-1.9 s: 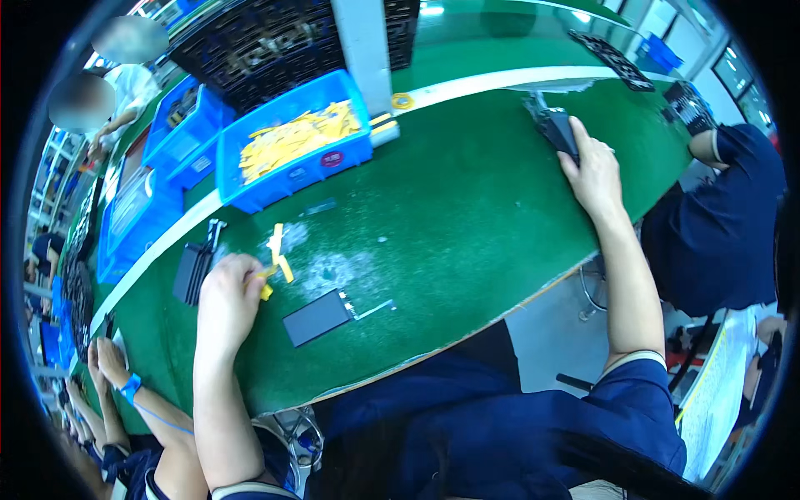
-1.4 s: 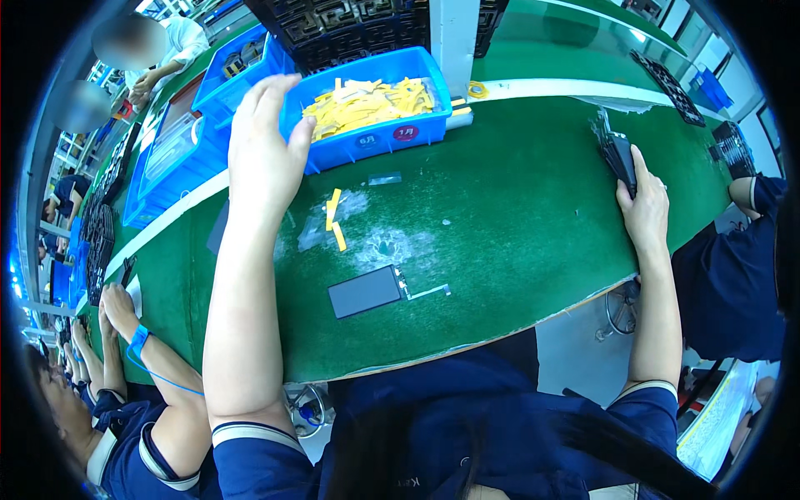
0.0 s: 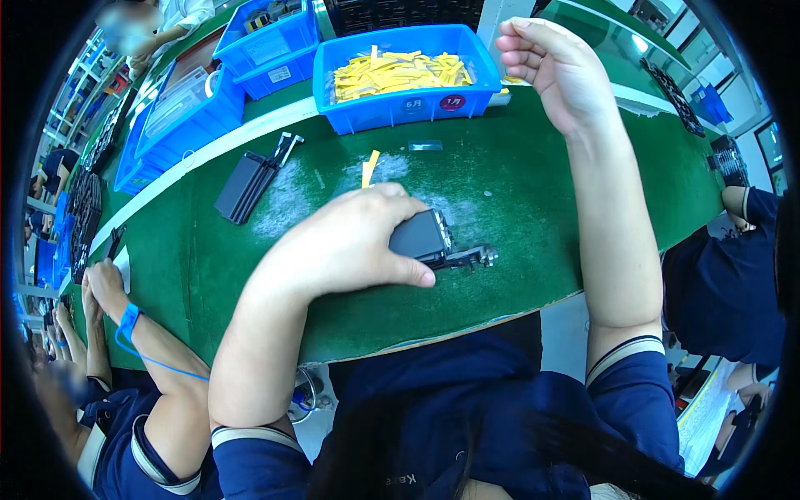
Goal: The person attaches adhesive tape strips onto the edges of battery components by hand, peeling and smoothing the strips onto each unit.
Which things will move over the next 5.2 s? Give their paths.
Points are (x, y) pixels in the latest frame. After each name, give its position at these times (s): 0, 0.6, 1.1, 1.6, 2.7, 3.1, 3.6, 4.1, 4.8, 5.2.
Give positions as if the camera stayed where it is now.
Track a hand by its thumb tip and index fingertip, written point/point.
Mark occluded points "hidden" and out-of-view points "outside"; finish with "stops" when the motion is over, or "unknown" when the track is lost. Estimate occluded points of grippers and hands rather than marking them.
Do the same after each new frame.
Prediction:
stack of black panels with flex cables: (419, 239) (388, 253) stops
black panel with flex cable: hidden hidden (385, 249) (385, 249) (385, 249) (399, 228) (379, 180) stops
yellow and black adhesive strip: hidden hidden (367, 116) (411, 99) (399, 109) (405, 88) (394, 135) (392, 139) (379, 137) (378, 136)
yellow and black adhesive strip: hidden hidden (385, 96) (429, 83) (417, 96) (424, 83) (410, 113) (405, 119) stops
left hand: (424, 280)/(420, 213) (420, 288)/(423, 180) (358, 132)/(347, 96) (326, 183)/(321, 171) (332, 173)/(336, 160) (415, 251)/(399, 208) (382, 154)/(386, 132) (383, 159)/(386, 136) (386, 158)/(379, 139) (381, 157)/(375, 141)
right hand: (525, 21)/(504, 27) (492, 81)/(506, 90) (370, 123)/(371, 122) (412, 95)/(412, 91) (407, 108)/(404, 95) (414, 95)/(414, 82) (402, 124)/(400, 110) (403, 127)/(397, 113) (396, 134)/(401, 119) (397, 137)/(401, 124)

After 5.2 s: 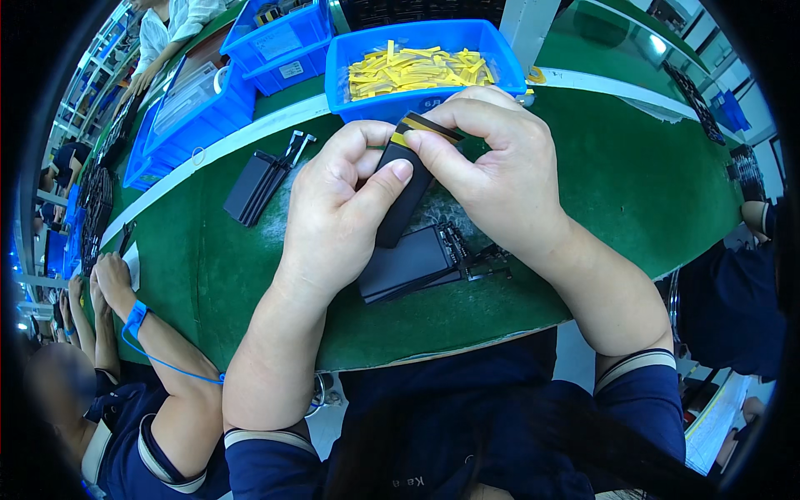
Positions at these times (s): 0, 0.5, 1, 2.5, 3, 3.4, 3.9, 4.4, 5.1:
black panel with flex cable: (400, 192) (390, 180) (384, 170) (368, 149) (395, 169) (382, 157) (268, 164) (255, 190) (255, 190)
yellow and black adhesive strip: (400, 139) (394, 128) (385, 119) (372, 115) (394, 125) (391, 128) (389, 141) hidden hidden
yellow and black adhesive strip: (431, 127) (418, 125) hidden (427, 144) (439, 113) (429, 136) (427, 131) (415, 142) (398, 148)
left hand: (403, 162)/(397, 142) (390, 148)/(386, 126) (375, 136)/(375, 108) (370, 133)/(354, 104) (399, 151)/(378, 121) (391, 152)/(378, 121) (278, 185)/(257, 141) (387, 168)/(387, 131) (397, 162)/(392, 123)
right hand: (420, 140)/(425, 127) (435, 132)/(438, 116) (430, 149)/(428, 141) (421, 151)/(431, 144) (434, 123)/(441, 105) (426, 151)/(439, 136) (424, 149)/(431, 137) (409, 165)/(420, 162) (405, 161)/(407, 142)

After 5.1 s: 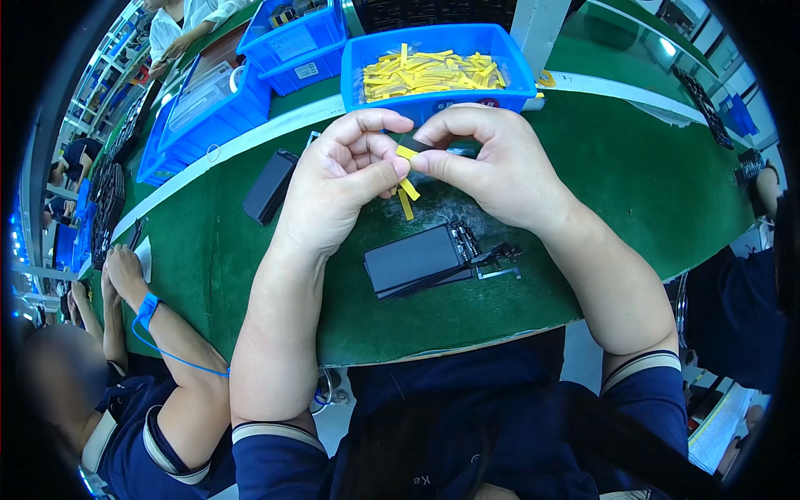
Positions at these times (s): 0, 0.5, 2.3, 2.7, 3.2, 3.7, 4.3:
black panel with flex cable: (410, 256) (410, 256) (420, 192) (420, 195) (419, 200) (404, 187) (405, 178)
yellow and black adhesive strip: (411, 149) hidden (436, 150) (436, 153) (421, 146) (405, 136) (404, 138)
left hand: (411, 162)/(406, 124) (392, 157)/(389, 129) (422, 177)/(415, 155) (422, 175)/(411, 145) (428, 175)/(415, 149) (405, 151)/(399, 131) (407, 152)/(401, 136)
right hand: (418, 161)/(420, 144) (436, 128)/(438, 118) (444, 136)/(439, 128) (443, 139)/(438, 131) (434, 145)/(443, 139) (437, 147)/(451, 135) (430, 145)/(445, 135)

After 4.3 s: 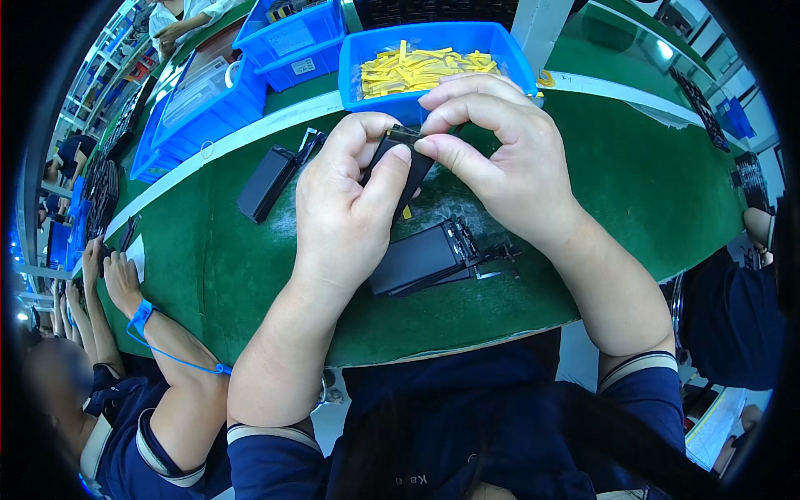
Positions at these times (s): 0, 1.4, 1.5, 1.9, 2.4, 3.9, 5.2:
black panel with flex cable: (402, 175) (403, 172) (404, 173) (403, 161) (270, 180) (262, 182) (262, 182)
black panel with flex cable: hidden hidden hidden hidden (406, 257) (406, 257) (422, 212)
yellow and black adhesive strip: (402, 135) (407, 126) (406, 128) (410, 133) (396, 150) hidden hidden
yellow and black adhesive strip: hidden hidden hidden hidden hidden (547, 44) (427, 122)
yellow and black adhesive strip: hidden hidden hidden hidden hidden (555, 33) (439, 102)
left hand: (405, 149)/(398, 133) (399, 144)/(392, 121) (403, 146)/(392, 122) (411, 149)/(400, 126) (255, 136)/(249, 125) (392, 151)/(388, 149) (435, 220)/(425, 198)
right hand: (429, 142)/(444, 132) (444, 121)/(445, 120) (439, 128)/(440, 125) (437, 139)/(444, 136) (423, 149)/(425, 152) (548, 39)/(551, 58) (450, 108)/(443, 92)

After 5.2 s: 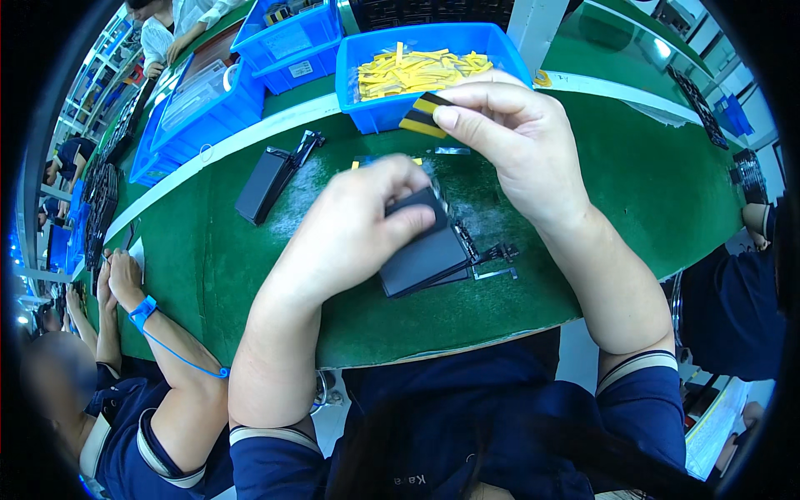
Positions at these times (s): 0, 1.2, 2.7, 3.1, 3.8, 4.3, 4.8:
black panel with flex cable: (419, 212) (413, 195) (389, 170) (402, 172) (308, 177) (258, 183) (258, 183)
black panel with flex cable: hidden hidden (419, 257) (419, 257) (419, 257) (419, 257) (441, 241)
yellow and black adhesive strip: (422, 124) (412, 139) (389, 119) (403, 129) (398, 147) hidden hidden
yellow and black adhesive strip: (434, 104) (444, 129) (424, 108) (442, 122) (427, 129) (417, 147) (427, 130)
left hand: (431, 221)/(422, 199) (417, 168)/(407, 148) (383, 133)/(391, 111) (404, 155)/(390, 128) (361, 152)/(359, 122) (392, 158)/(393, 126) (447, 255)/(436, 221)
right hand: (444, 110)/(438, 94) (426, 144)/(433, 123) (450, 119)/(454, 108) (438, 132)/(447, 121) (424, 154)/(423, 150) (431, 141)/(433, 135) (436, 124)/(438, 114)

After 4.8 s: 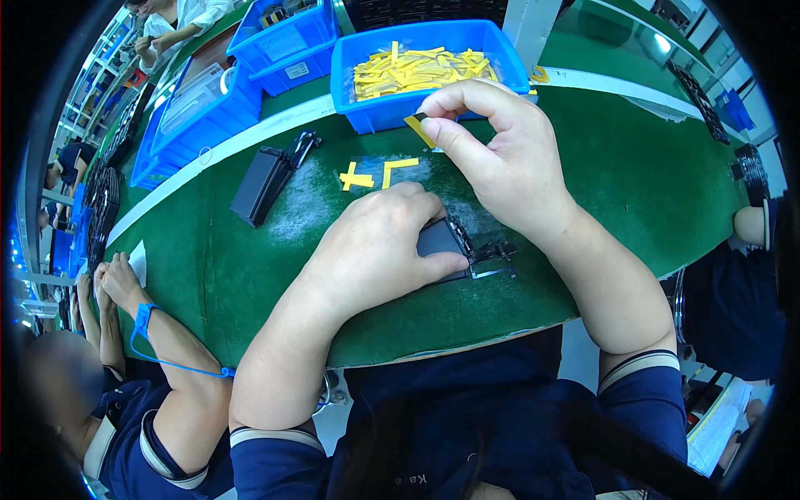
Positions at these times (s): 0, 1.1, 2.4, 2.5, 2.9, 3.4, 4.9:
black panel with flex cable: (436, 241) (407, 194) (381, 169) (378, 160) (379, 166) (386, 156) (250, 188)
yellow and black adhesive strip: (421, 129) (409, 143) (387, 126) (389, 131) (388, 123) (393, 128) hidden
left hand: (445, 255)/(434, 220) (413, 175)/(412, 155) (382, 144)/(373, 125) (384, 153)/(369, 120) (378, 138)/(376, 115) (392, 153)/(380, 123) (363, 160)/(352, 150)
right hand: (431, 123)/(432, 113) (423, 148)/(427, 139) (424, 143)/(427, 134) (423, 145)/(426, 135) (434, 117)/(437, 110) (424, 124)/(426, 124) (521, 77)/(536, 91)

